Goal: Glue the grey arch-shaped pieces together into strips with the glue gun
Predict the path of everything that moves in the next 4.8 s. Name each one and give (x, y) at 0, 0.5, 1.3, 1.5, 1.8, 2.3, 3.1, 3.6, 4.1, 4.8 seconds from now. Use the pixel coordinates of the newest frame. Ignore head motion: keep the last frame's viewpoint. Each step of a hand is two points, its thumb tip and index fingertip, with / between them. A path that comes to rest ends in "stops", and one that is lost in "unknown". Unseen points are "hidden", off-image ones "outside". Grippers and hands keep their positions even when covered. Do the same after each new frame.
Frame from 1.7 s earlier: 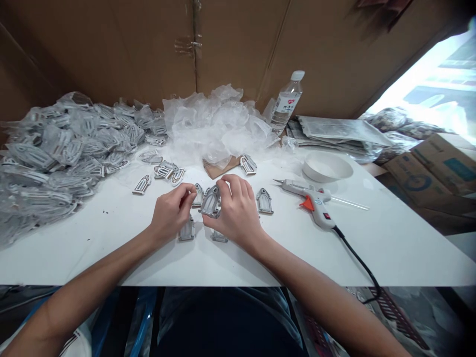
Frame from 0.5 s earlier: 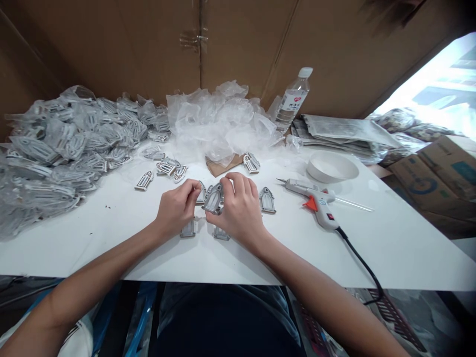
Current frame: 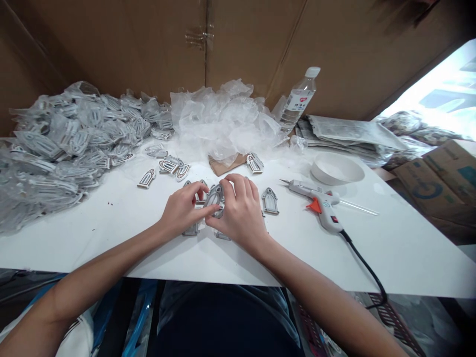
grey arch-shaped piece: (213, 198) (214, 200) (216, 199) (216, 198) (214, 197) (209, 198) (208, 199) (197, 182) (186, 175) (209, 199)
left hand: (216, 205)/(208, 195) (204, 199)/(207, 196) (210, 200)/(211, 204) (206, 194)/(206, 199) (204, 191)/(203, 193) (208, 188)/(215, 201) (211, 190)/(217, 195) (193, 174)/(199, 186) (182, 164)/(193, 181) (203, 181)/(210, 199)
right hand: (215, 207)/(221, 184) (213, 208)/(221, 185) (214, 205)/(221, 184) (214, 203)/(224, 182) (210, 206)/(224, 181) (209, 208)/(222, 178) (219, 200)/(215, 198) (219, 201)/(215, 201) (216, 202)/(212, 202) (219, 197)/(222, 195)

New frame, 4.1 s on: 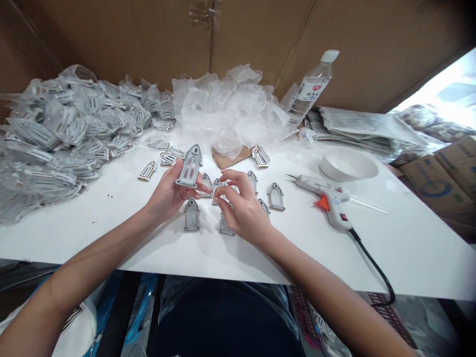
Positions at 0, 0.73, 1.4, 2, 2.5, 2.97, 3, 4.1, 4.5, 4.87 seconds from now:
grey arch-shaped piece: (190, 168) (215, 194) (221, 186) (226, 182) (229, 179) (236, 182) (237, 183) (231, 198) (215, 229) (207, 234)
left hand: (185, 155)/(197, 174) (208, 174)/(214, 194) (219, 190)/(212, 198) (217, 208)/(206, 215) (188, 194)/(171, 195) (192, 211)/(188, 210) (192, 213)/(189, 213) (195, 214)/(188, 213) (189, 214)/(187, 210) (184, 213)/(186, 206)
right hand: (221, 197)/(217, 197) (225, 191)/(228, 189) (228, 190)/(233, 185) (229, 187)/(238, 184) (233, 184)/(242, 181) (236, 184)/(246, 181) (236, 184)/(246, 181) (228, 190)/(232, 189) (213, 209)/(221, 213) (211, 214)/(211, 214)

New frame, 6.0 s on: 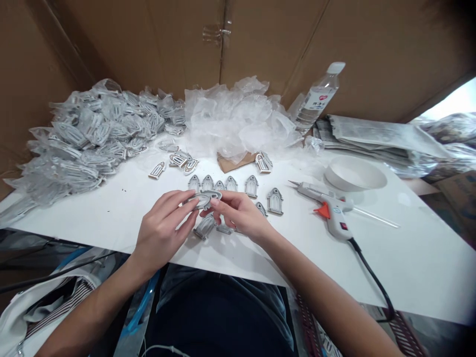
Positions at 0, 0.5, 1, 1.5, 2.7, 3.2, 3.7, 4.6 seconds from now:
grey arch-shaped piece: (207, 199) (203, 202) (202, 201) (203, 199) (200, 198) (199, 197) (201, 194) (206, 189)
left hand: (194, 212)/(202, 199) (191, 206)/(194, 201) (193, 202)/(195, 202) (186, 204)/(190, 209) (202, 206)/(205, 203) (198, 205)/(201, 208) (193, 207)/(195, 212) (115, 173)/(111, 165)
right hand: (209, 200)/(209, 212) (207, 205)/(215, 222) (205, 205)/(202, 211) (207, 201)/(200, 206) (206, 206)/(197, 200) (205, 207)/(195, 196) (207, 202)/(198, 198) (218, 190)/(211, 200)

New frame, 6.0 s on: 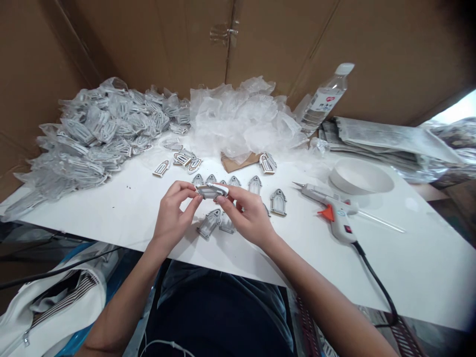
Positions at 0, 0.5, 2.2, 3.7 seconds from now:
grey arch-shaped piece: (208, 224) (208, 224) (212, 229) (240, 226)
grey arch-shaped piece: (211, 190) (216, 186) (237, 187) (263, 221)
grey arch-shaped piece: (227, 223) (227, 223) (227, 223) (242, 226)
grey arch-shaped piece: (246, 225) (246, 225) (246, 225) (271, 226)
grey arch-shaped piece: hidden hidden (236, 191) (263, 220)
grey arch-shaped piece: (234, 181) hidden hidden (263, 221)
left hand: (200, 195)/(201, 201) (147, 175)/(141, 168) (207, 243)/(230, 209) (233, 240)/(253, 208)
right hand: (218, 196)/(210, 185) (225, 188)/(221, 198) (236, 199)/(233, 179) (269, 241)/(260, 207)

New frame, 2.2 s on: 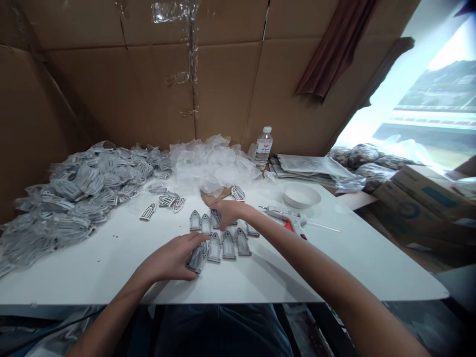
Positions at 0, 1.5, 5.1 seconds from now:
grey arch-shaped piece: (198, 258) (221, 250) (208, 260)
grey arch-shaped piece: (216, 217) (240, 243) hidden
grey arch-shaped piece: (214, 248) (223, 251) (212, 260)
grey arch-shaped piece: (229, 245) (243, 245) hidden
grey arch-shaped piece: (216, 221) (240, 243) hidden
left hand: (196, 274)/(211, 237) (218, 266)/(230, 233) (206, 273)/(218, 246)
right hand: (216, 228)/(212, 211) (248, 261)/(237, 232) unknown

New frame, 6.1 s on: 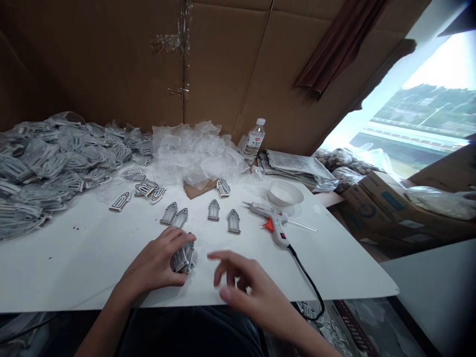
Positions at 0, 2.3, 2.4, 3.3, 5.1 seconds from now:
grey arch-shaped piece: (169, 213) (185, 222) (187, 223) (169, 229) hidden
grey arch-shaped piece: (179, 218) (188, 220) (190, 220) (173, 228) hidden
grey arch-shaped piece: (234, 222) (234, 222) (234, 222) (214, 210) hidden
left hand: (181, 270)/(196, 241) (178, 232)/(197, 212) (179, 233)/(198, 214) (162, 239)/(179, 219) (176, 221)/(173, 196)

